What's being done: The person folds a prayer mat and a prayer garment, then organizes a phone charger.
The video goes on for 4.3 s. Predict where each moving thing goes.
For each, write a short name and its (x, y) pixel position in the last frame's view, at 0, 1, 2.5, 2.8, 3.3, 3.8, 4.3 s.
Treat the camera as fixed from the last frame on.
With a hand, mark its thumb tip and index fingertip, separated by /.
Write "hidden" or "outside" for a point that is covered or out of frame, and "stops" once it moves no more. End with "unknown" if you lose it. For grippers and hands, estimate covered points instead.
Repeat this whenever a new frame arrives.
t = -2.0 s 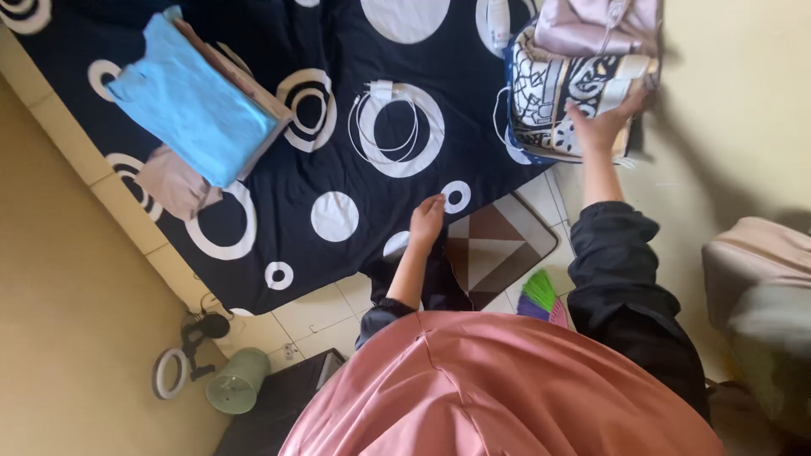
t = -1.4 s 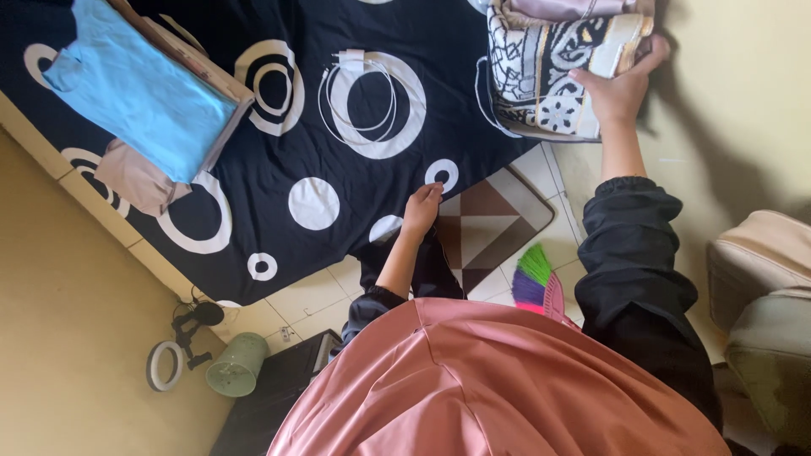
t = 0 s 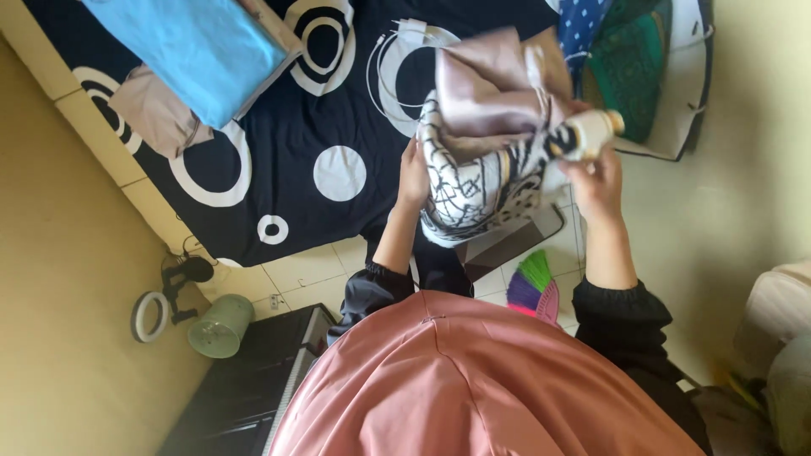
black and cream patterned prayer mat: (488, 184) (523, 155) (388, 296) (311, 326) (341, 318) (367, 327) (384, 276)
lilac floral prayer garment: hidden (381, 223) hidden hidden hidden outside outside
plain mauve satin garment: (497, 89) (602, 158) (411, 361) stops
left hand: (424, 133)/(437, 130) (514, 64)/(498, 54) (450, 283)/(462, 258) (456, 376)/(468, 347) (385, 431)/(401, 428) (417, 444)/(444, 405) outside/(417, 427)
right hand: (557, 155)/(576, 117) (595, 191)/(593, 168) (562, 312)/(548, 242) (476, 329)/(444, 281) (466, 248)/(464, 247) (455, 247)/(462, 243) (459, 147)/(471, 149)

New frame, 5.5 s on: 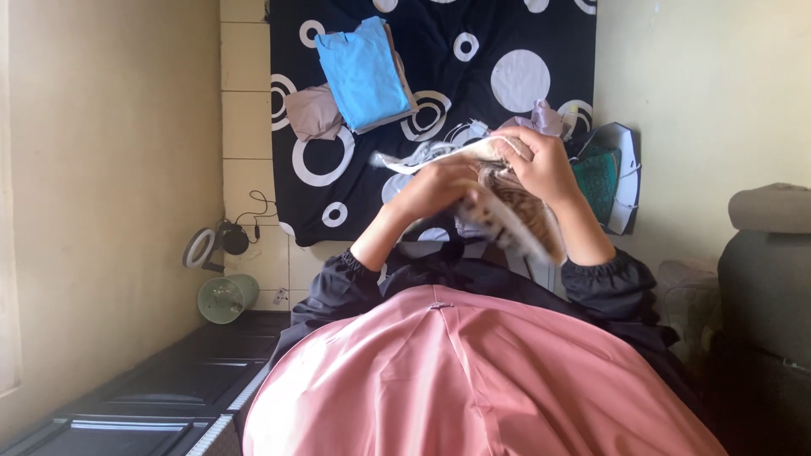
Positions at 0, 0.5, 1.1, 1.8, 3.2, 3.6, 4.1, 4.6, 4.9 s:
black and cream patterned prayer mat: (488, 187) (497, 181) (526, 173) (406, 170) (462, 172) (407, 156) (423, 179) (394, 189) (414, 165)
left hand: (476, 198)/(475, 185) (461, 162)/(459, 152) (414, 148)/(411, 140) (493, 186)/(494, 178) (470, 163)/(454, 134) (340, 138)/(306, 147) (288, 213)/(274, 202) (296, 181)/(275, 183) (293, 206)/(282, 204)
right hand: (497, 145)/(494, 134) (573, 148)/(549, 148) (702, 127)/(697, 123) (480, 216)/(485, 157) (517, 150)/(525, 141) (540, 153)/(542, 156) (623, 130)/(626, 119) (549, 131)/(539, 121) (567, 130)/(551, 107)

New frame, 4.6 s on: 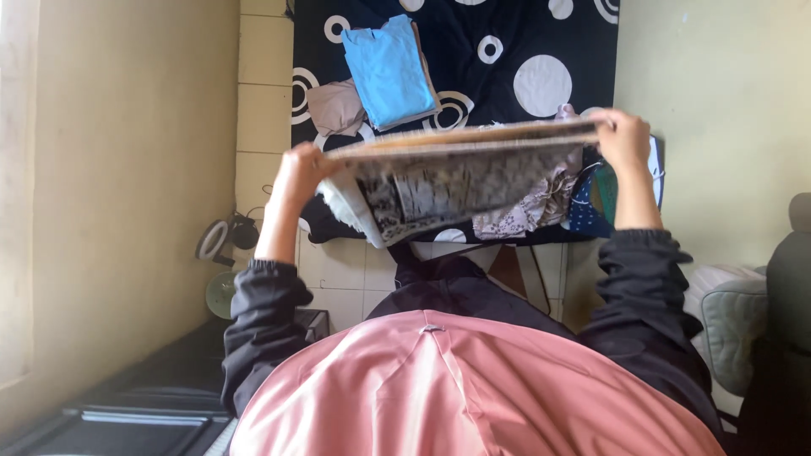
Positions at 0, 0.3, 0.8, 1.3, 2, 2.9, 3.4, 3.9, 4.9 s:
black and cream patterned prayer mat: (450, 175) (475, 143) (430, 216) (423, 207) (422, 202) (427, 201) (402, 185) stops
lilac floral prayer garment: (520, 213) (520, 213) (520, 213) (520, 213) (520, 213) (520, 213) (520, 213) (510, 167) (512, 184)
left hand: (340, 165)/(319, 166) (336, 191)/(325, 188) (362, 276)/(363, 273) (347, 209)/(341, 207) (359, 202)/(351, 200) (360, 201)/(355, 195) (372, 190)/(357, 173) (428, 208)/(425, 207) (473, 248)/(480, 246)
right hand: (601, 124)/(590, 115) (625, 123)/(611, 98) (521, 254)/(512, 247) (515, 186)/(507, 185) (494, 190)/(499, 185) (498, 181)/(495, 185) (480, 189)/(502, 174) (519, 210)/(519, 205) (510, 210)/(502, 208)

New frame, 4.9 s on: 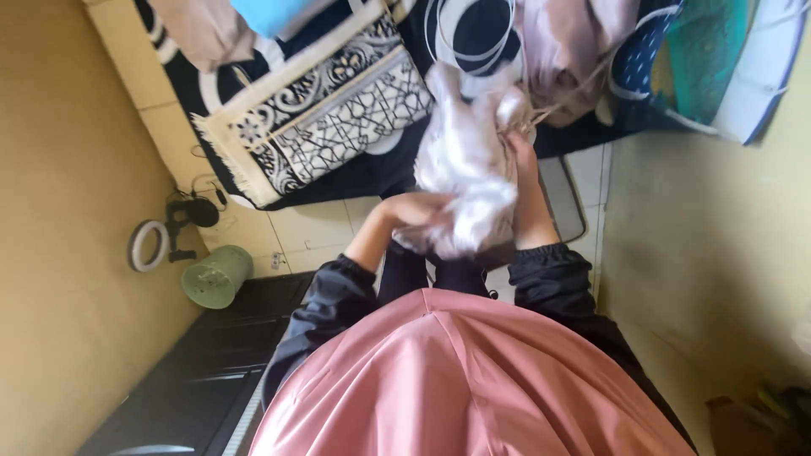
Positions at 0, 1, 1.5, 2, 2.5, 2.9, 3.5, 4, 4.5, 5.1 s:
lilac floral prayer garment: (469, 171) hidden (17, 425) hidden (514, 79) (237, 435) outside (705, 65) outside (356, 198)

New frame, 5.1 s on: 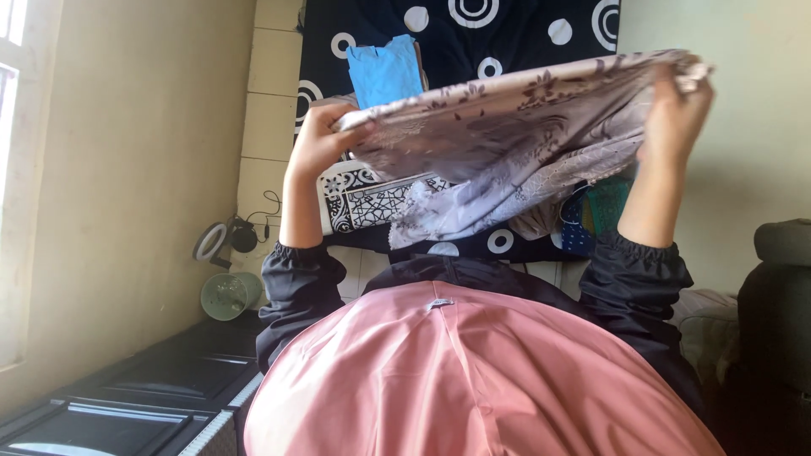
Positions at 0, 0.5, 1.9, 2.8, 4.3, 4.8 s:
lilac floral prayer garment: (507, 139) (476, 167) (413, 125) (367, 130) (492, 255) hidden
left hand: (374, 131)/(365, 122) (427, 108)/(434, 82) (368, 27)/(365, 24) (168, 5)/(177, 16) (147, 238)/(142, 227) unknown
right hand: (661, 65)/(657, 69) (560, 118)/(561, 88) (449, 216)/(454, 191) (543, 176)/(554, 162) unknown

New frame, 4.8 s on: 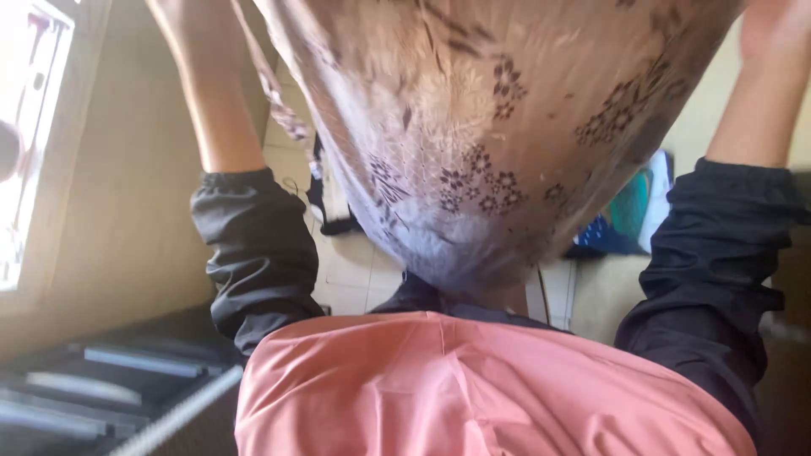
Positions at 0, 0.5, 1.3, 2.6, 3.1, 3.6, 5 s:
lilac floral prayer garment: hidden hidden (438, 166) (444, 167) (446, 164) (446, 162) (471, 114)

